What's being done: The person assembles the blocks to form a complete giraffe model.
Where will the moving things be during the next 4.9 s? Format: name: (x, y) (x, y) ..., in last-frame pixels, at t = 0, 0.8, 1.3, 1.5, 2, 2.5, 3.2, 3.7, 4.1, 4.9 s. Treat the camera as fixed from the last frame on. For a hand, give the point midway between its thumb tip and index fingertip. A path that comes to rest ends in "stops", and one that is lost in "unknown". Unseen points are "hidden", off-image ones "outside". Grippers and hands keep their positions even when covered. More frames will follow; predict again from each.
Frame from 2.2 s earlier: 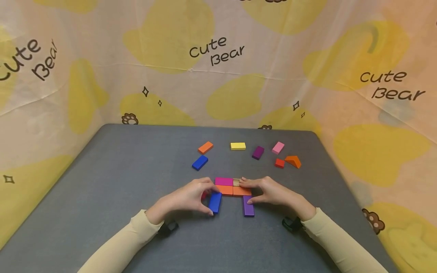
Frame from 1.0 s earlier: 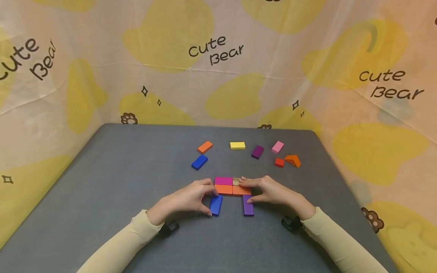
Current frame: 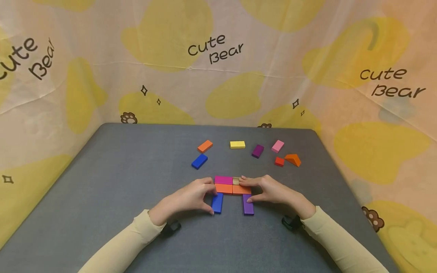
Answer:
hot pink square block: hidden hidden hidden (201, 192) (201, 192) (201, 192) (201, 193) (201, 192) (207, 199) (215, 216)
left hand: (213, 206) (213, 206) (212, 203) (210, 198) (197, 190) (197, 192) (197, 194) (197, 194) (203, 201) (211, 219)

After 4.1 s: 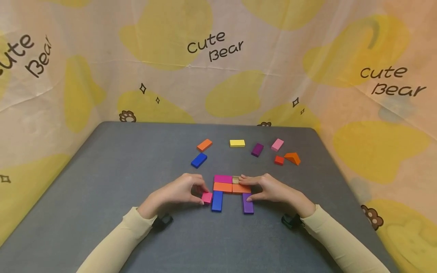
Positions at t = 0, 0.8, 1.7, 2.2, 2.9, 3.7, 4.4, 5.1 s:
hot pink square block: (207, 198) (215, 215) stops
left hand: (203, 200) (211, 218) (205, 219) (206, 219) (207, 218) (216, 196) stops

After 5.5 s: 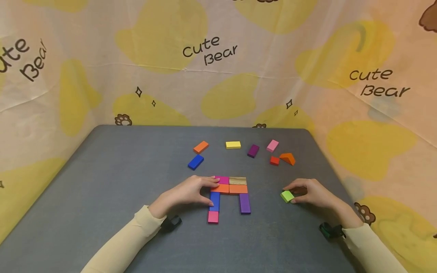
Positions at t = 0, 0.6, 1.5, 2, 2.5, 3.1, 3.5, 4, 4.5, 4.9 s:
lime green square block: (287, 196) (280, 193) (251, 212) (249, 217) (249, 219) stops
right hand: (286, 197) (279, 196) (250, 215) (249, 219) stops

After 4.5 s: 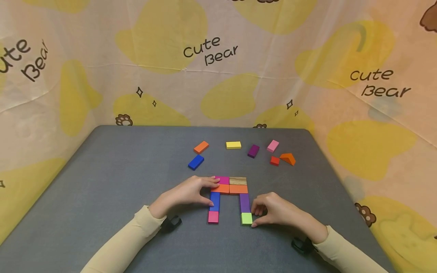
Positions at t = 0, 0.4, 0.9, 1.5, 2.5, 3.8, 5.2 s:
dark purple rectangular block: (253, 151) (253, 151) (253, 151) (253, 151) (254, 151) (255, 166) (253, 184)
right hand: (251, 222) (251, 221) (250, 221) (254, 185) (252, 151) (253, 167) (250, 187)

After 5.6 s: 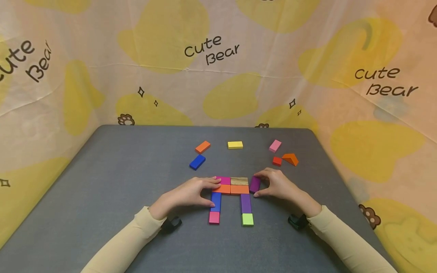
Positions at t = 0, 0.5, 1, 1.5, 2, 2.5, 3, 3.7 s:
light pink rectangular block: (275, 145) (275, 145) (275, 145) (275, 146) (275, 146) (275, 146) (271, 147) (261, 163)
right hand: (252, 187) (261, 167) (276, 143) (275, 144) (275, 147) (275, 147) (271, 148) (261, 164)

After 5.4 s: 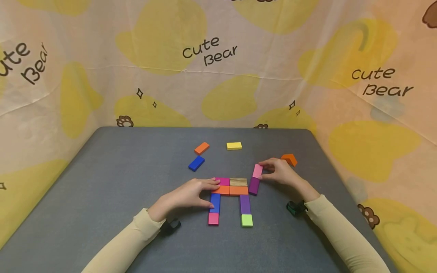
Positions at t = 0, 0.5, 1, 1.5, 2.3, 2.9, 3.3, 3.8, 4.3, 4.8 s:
right hand: (256, 172) (256, 171) (256, 172) (257, 166) (237, 142) (232, 145) (236, 146) (241, 150) stops

